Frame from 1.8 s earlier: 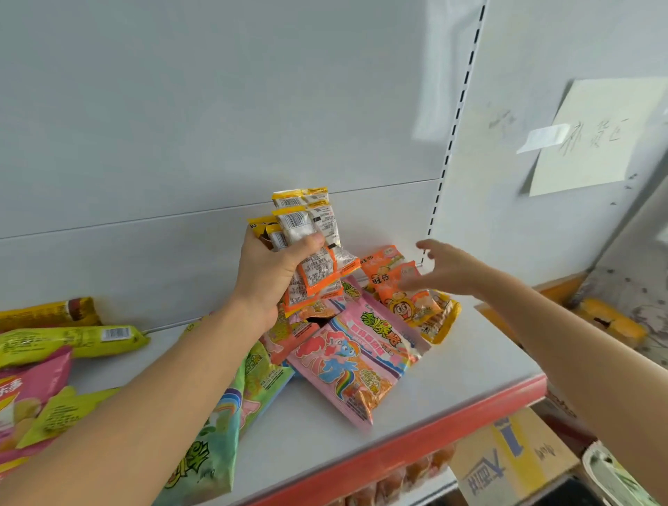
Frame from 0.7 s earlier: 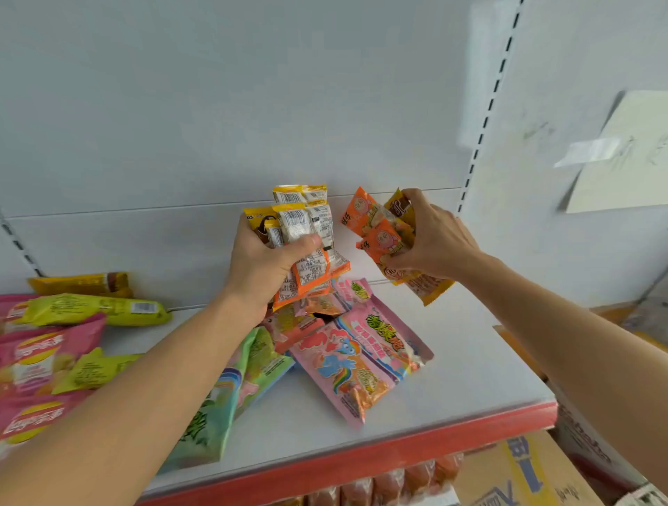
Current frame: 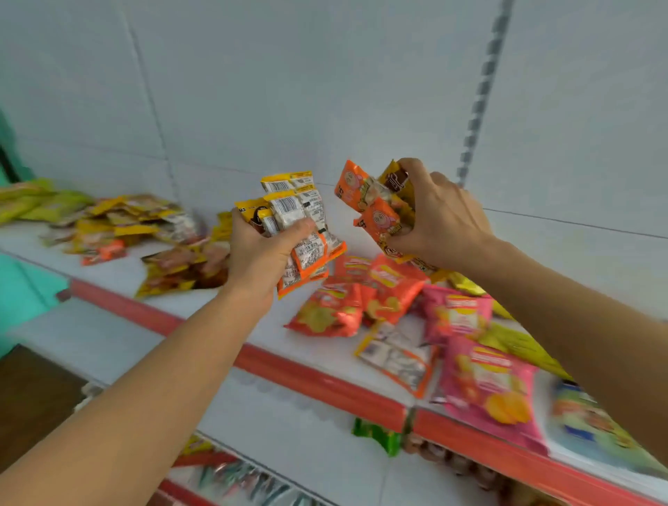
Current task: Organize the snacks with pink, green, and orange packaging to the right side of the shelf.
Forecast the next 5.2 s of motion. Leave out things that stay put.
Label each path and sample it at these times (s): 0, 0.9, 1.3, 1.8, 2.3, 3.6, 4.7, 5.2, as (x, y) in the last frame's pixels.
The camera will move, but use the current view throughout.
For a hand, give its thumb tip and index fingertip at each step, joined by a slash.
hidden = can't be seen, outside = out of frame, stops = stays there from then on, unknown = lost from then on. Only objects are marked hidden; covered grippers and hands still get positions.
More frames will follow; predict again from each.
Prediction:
bunch of white, yellow and orange snack packets: (297, 227) (73, 227) (42, 215) (70, 214) (60, 226) (66, 220) stops
bunch of orange and yellow snack packets: (381, 209) (115, 170) (75, 177) (89, 186) stops
small white packet with orange edges: (397, 357) (397, 357) (397, 357) (397, 357) (397, 357) (397, 357) (397, 357) (400, 309)
left hand: (302, 230)/(272, 213) (75, 217)/(50, 215) (40, 205)/(21, 202) (61, 199)/(63, 211) (42, 213)/(50, 195) (39, 217)/(61, 204) (303, 329)/(336, 304) (343, 278)/(361, 278)
right hand: (365, 228)/(386, 167) (127, 185)/(122, 145) (106, 190)/(73, 160) (93, 190)/(88, 171) (81, 219)/(79, 213) (70, 213)/(92, 206) (372, 413)/(403, 383) (376, 308)/(397, 292)

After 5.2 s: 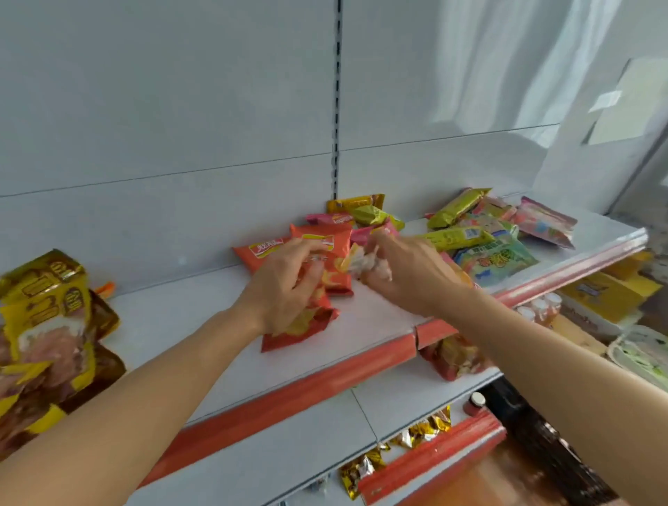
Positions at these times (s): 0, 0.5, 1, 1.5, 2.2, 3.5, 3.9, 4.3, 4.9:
small white packet with orange edges: (365, 262) (21, 352) outside outside stops
small yellow and brown packet: (355, 203) (355, 203) (355, 203) (355, 203) (355, 203) (377, 203) (327, 179) (26, 286) outside
left hand: (318, 261)/(325, 253) outside outside outside (310, 273)/(307, 229) (377, 192)/(380, 190) (308, 185)/(313, 181) outside outside
right hand: (362, 271)/(366, 248) (37, 373)/(50, 323) outside outside (397, 277)/(404, 235) (430, 202)/(420, 194) (349, 185)/(346, 156) (106, 274)/(83, 255) outside

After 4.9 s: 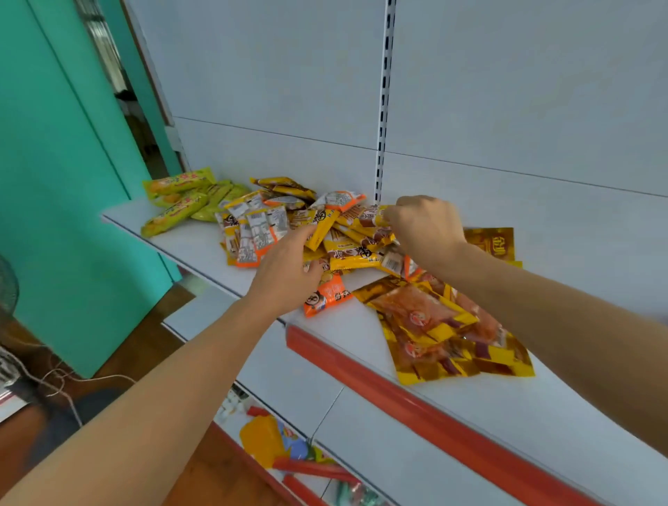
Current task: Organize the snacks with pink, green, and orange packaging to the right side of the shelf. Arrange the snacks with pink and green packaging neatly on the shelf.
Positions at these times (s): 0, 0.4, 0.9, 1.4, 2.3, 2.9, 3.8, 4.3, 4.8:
small yellow and brown packet: (371, 219) (350, 205) (370, 220) hidden hidden hidden hidden hidden hidden
left hand: (318, 261)/(318, 226) (316, 242)/(320, 215) (358, 242)/(366, 210) outside unknown
right hand: (425, 244)/(409, 238) (360, 222)/(365, 223) (465, 283)/(485, 267) outside unknown

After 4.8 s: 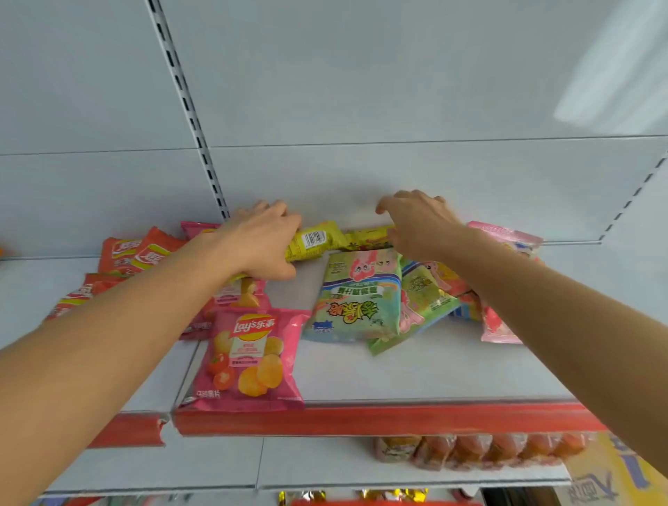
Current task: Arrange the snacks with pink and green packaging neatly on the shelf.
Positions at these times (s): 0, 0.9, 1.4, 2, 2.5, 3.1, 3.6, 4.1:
long yellow-green snack pack: (216, 229) (121, 209) outside outside outside outside outside outside
long yellow-green snack pack: (308, 242) (127, 234) outside outside outside outside outside outside
long yellow-green snack pack: (367, 237) (194, 204) outside outside outside outside outside outside
left hand: (291, 268)/(294, 231) (89, 272)/(89, 243) outside outside outside outside outside outside
right hand: (398, 227)/(379, 207) (201, 209)/(206, 195) outside outside outside outside outside outside

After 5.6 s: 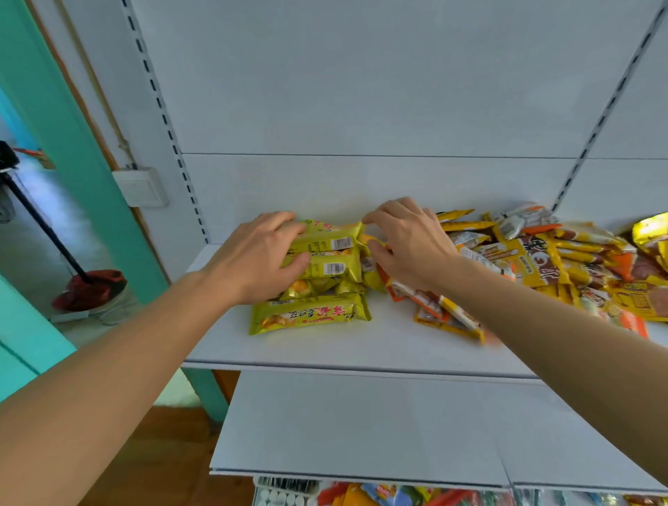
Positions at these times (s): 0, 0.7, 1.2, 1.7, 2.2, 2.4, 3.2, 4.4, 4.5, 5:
left hand: (310, 253)/(302, 226) outside outside outside outside outside outside outside outside outside
right hand: (373, 241)/(366, 225) outside outside outside outside outside outside outside outside outside

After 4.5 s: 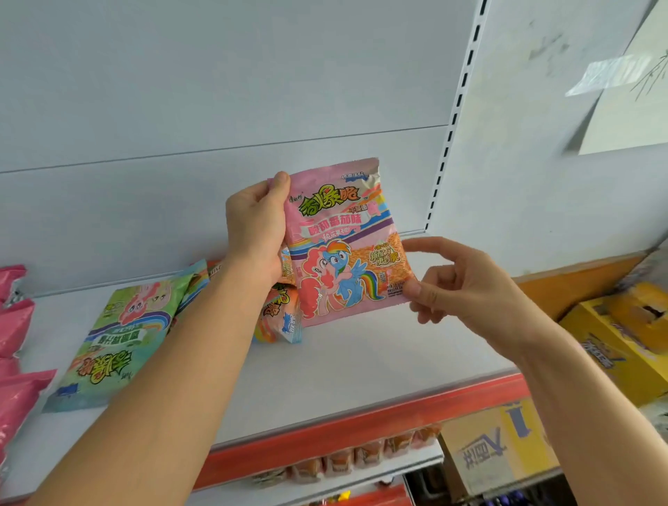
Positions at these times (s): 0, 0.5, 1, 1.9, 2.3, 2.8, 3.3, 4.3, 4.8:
pink pony snack bag: (344, 241) (405, 273) (433, 268) (413, 268) (413, 268) (413, 268) (413, 268) (413, 268) hidden
pink pony snack bag: (286, 264) (286, 264) (286, 264) (314, 266) (294, 248) (298, 226) (292, 240) (335, 248) (359, 272)
left hand: (290, 176)/(308, 186) (349, 208)/(361, 227) (426, 304)/(409, 271) (311, 261)/(306, 235) (266, 244)/(259, 226) (243, 215)/(250, 212) (210, 215)/(229, 220) (270, 241)/(299, 250) (298, 208)/(323, 215)
right hand: (403, 280)/(401, 250) (422, 204)/(418, 222) (427, 224)/(438, 238) (378, 231)/(376, 223) (317, 265)/(305, 248) (348, 238)/(329, 209) (318, 188)/(312, 206) (354, 152)/(349, 180) (364, 192)/(357, 214)

